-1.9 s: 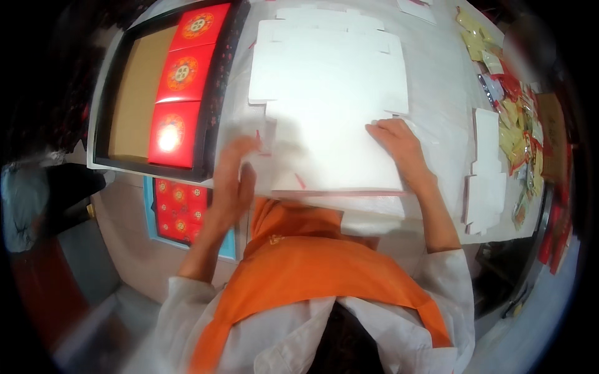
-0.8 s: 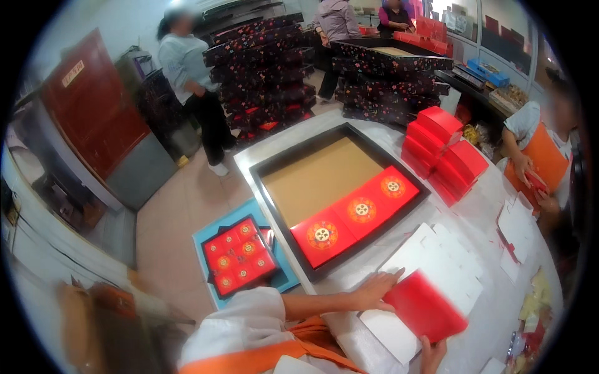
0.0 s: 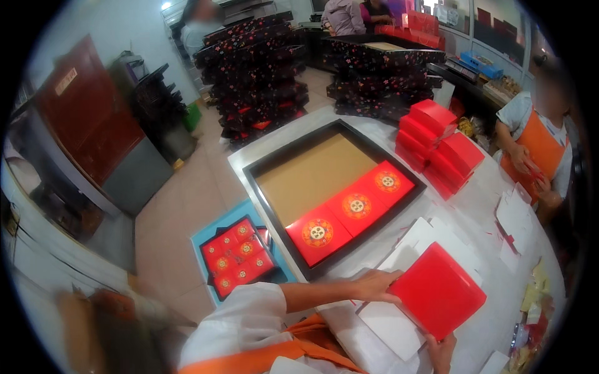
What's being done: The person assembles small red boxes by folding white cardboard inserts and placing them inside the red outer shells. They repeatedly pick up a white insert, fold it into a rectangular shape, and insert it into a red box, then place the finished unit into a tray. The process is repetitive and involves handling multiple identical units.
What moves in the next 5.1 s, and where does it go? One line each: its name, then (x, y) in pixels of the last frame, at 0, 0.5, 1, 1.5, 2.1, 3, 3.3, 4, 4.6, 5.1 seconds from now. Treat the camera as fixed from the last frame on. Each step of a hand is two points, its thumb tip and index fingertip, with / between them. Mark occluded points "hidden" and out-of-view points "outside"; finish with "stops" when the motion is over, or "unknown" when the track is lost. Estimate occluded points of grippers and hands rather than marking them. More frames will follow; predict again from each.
stack of flat white-and-red box blanks: (434, 282) (433, 279) (432, 283) (431, 291) (426, 300) (449, 319) (427, 306) (427, 306) (427, 304) (435, 295)
left hand: (398, 304)/(403, 277) (400, 300)/(411, 258) (402, 298)/(412, 254) (390, 306)/(393, 292) (378, 318)/(380, 299) (407, 292)/(420, 290) (382, 313)/(399, 310) (377, 314)/(394, 309) (379, 324)/(392, 320) (395, 318)/(399, 309)
right hand: (426, 336)/(437, 323) (432, 327)/(460, 306) (412, 299)/(429, 280) (433, 335)/(441, 328) (427, 345)/(431, 337) (508, 337)/(507, 329) (500, 368)/(503, 363) (410, 345)/(418, 337) (398, 356)/(410, 338) (404, 330)/(413, 327)

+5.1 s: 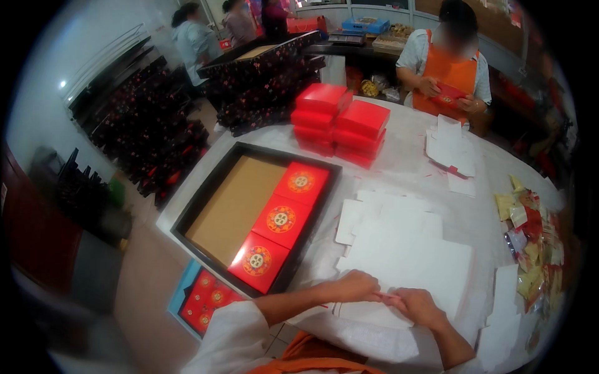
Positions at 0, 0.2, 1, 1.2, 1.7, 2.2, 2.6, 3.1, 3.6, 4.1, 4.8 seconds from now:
stack of flat white-and-red box blanks: (401, 260) (402, 258) (399, 267) (400, 267) (399, 267) (400, 261) (401, 265) (401, 273) (411, 277) (413, 264) (384, 255)
left hand: (373, 299)/(373, 288) (379, 298)/(381, 282) (364, 317)/(368, 311) (364, 317)/(366, 313) (367, 316)/(364, 314) (369, 304)/(372, 297) (369, 292)/(378, 275) (337, 298)/(348, 283) (358, 276)/(371, 274) (359, 274)/(370, 267) (364, 305)/(368, 299)
right hand: (388, 305)/(396, 298) (392, 293)/(396, 286) (383, 323)/(386, 316) (383, 323)/(386, 318) (377, 316)/(379, 306) (379, 297)/(386, 269) (378, 290)/(385, 272) (386, 321)/(387, 315) (407, 327)/(408, 321) (455, 308)/(455, 304) (389, 312)/(391, 302)

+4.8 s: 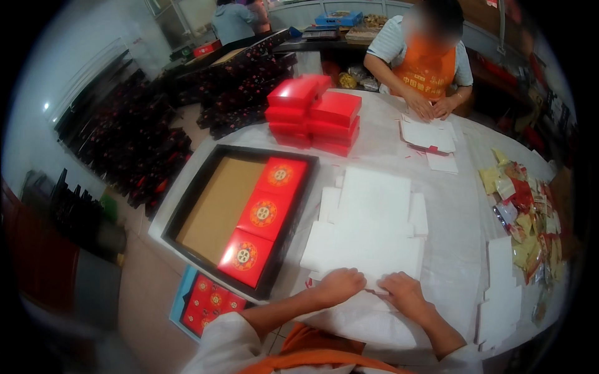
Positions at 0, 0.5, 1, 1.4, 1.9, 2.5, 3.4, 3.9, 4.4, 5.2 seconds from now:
stack of flat white-and-red box blanks: (368, 238) (370, 228) (368, 240) (365, 239) (365, 244) (363, 251) (369, 257) (370, 257) stops
left hand: (355, 290)/(358, 284) (370, 282)/(366, 268) (354, 294)/(363, 286) (351, 299)/(360, 292) (350, 295)/(357, 287) (330, 293)/(334, 288) (364, 311)/(370, 304) (370, 314)/(374, 311) (371, 315)/(377, 312) (336, 310)/(348, 300)
right hand: (380, 295)/(381, 285) (378, 280)/(384, 266) (374, 300)/(376, 297) (372, 303)/(377, 299) (374, 296)/(379, 295) (372, 295)/(378, 296) (389, 309)/(390, 307) (407, 309)/(409, 306) (398, 315)/(404, 302) (409, 309)/(405, 298)

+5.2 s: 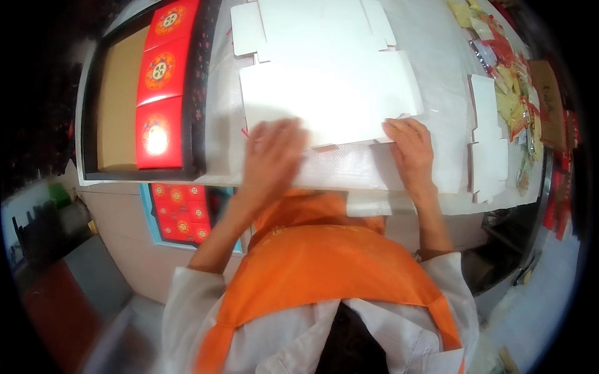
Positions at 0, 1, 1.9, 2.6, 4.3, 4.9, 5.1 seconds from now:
stack of flat white-and-red box blanks: (326, 79) (314, 75) (311, 80) (312, 73) (311, 68) (308, 69) (304, 68)
left hand: (298, 155)/(310, 137) (313, 134)/(330, 119) (318, 145)/(336, 127) (320, 138)/(336, 125) (331, 139)/(334, 132) (322, 119)/(329, 111) (289, 109)/(295, 94)
right hand: (394, 141)/(387, 126) (406, 123)/(409, 106) (385, 129)/(390, 121) (362, 149)/(366, 135) (364, 138)/(368, 132) (345, 98)/(338, 63) (344, 92)/(337, 61)

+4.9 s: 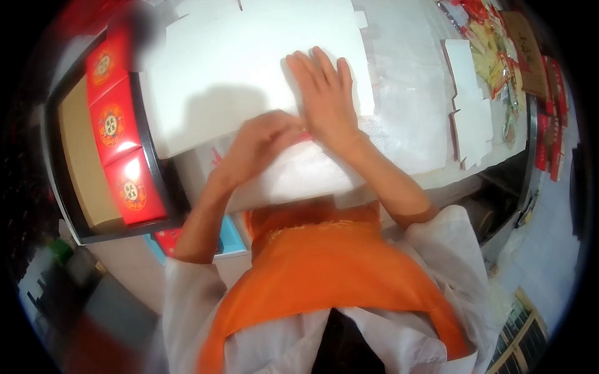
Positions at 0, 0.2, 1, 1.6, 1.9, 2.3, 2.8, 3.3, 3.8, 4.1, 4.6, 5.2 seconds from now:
stack of flat white-and-red box blanks: (262, 73) (257, 74) (260, 73) (265, 77) (268, 75) (260, 70) (260, 76) (273, 72) (265, 47) (288, 34) stops
single red-and-white box blank: hidden hidden hidden hidden hidden hidden (262, 71) (275, 70) (260, 40) (287, 89) (323, 139) (324, 136)
left hand: (289, 130)/(294, 120) (251, 128)/(254, 111) (276, 133)/(269, 99) (263, 133)/(259, 123) (264, 122)/(255, 107) (240, 140)/(223, 127) (183, 115)/(163, 105) (182, 112)/(170, 101) (112, 121)/(111, 110) (156, 159)/(135, 134) (274, 140)/(255, 108) (283, 112)/(259, 100)
right hand: (309, 97)/(293, 62) (306, 90)/(291, 60) (295, 123)/(293, 111) (319, 143)/(315, 138) (320, 142)/(314, 137) (317, 140)/(317, 134) (350, 120)/(351, 102) (373, 76)/(387, 53) (378, 73)/(382, 56) (407, 76)/(400, 58) (381, 123)/(368, 92) (338, 72)/(314, 87)

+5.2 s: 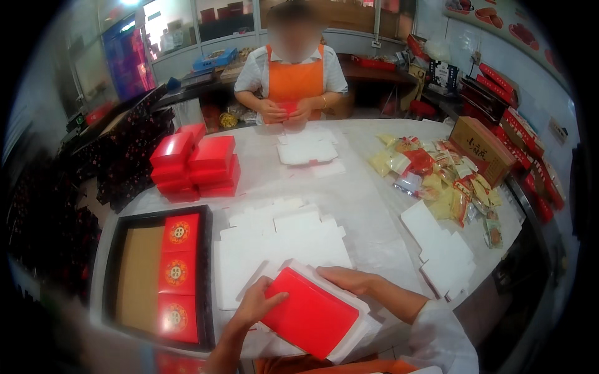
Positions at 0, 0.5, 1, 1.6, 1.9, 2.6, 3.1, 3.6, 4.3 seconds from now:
single red-and-white box blank: (314, 310) (310, 317) (309, 322) (310, 324) (311, 325) (304, 326) stops
left hand: (286, 295)/(273, 289) (289, 298)/(278, 292) (290, 303)/(283, 296) (293, 305)/(288, 303) (294, 308)/(292, 301) (283, 305)/(282, 294) (286, 304)/(282, 305) (284, 305)/(282, 305) (288, 305)/(287, 303)
right hand: (317, 269)/(308, 282) (314, 287)/(304, 284) (314, 294)/(304, 288) (316, 297)/(304, 293) (316, 298)/(305, 295) (312, 300)/(303, 295) (312, 301)/(300, 298) (311, 298)/(300, 295) (310, 305)/(300, 295)

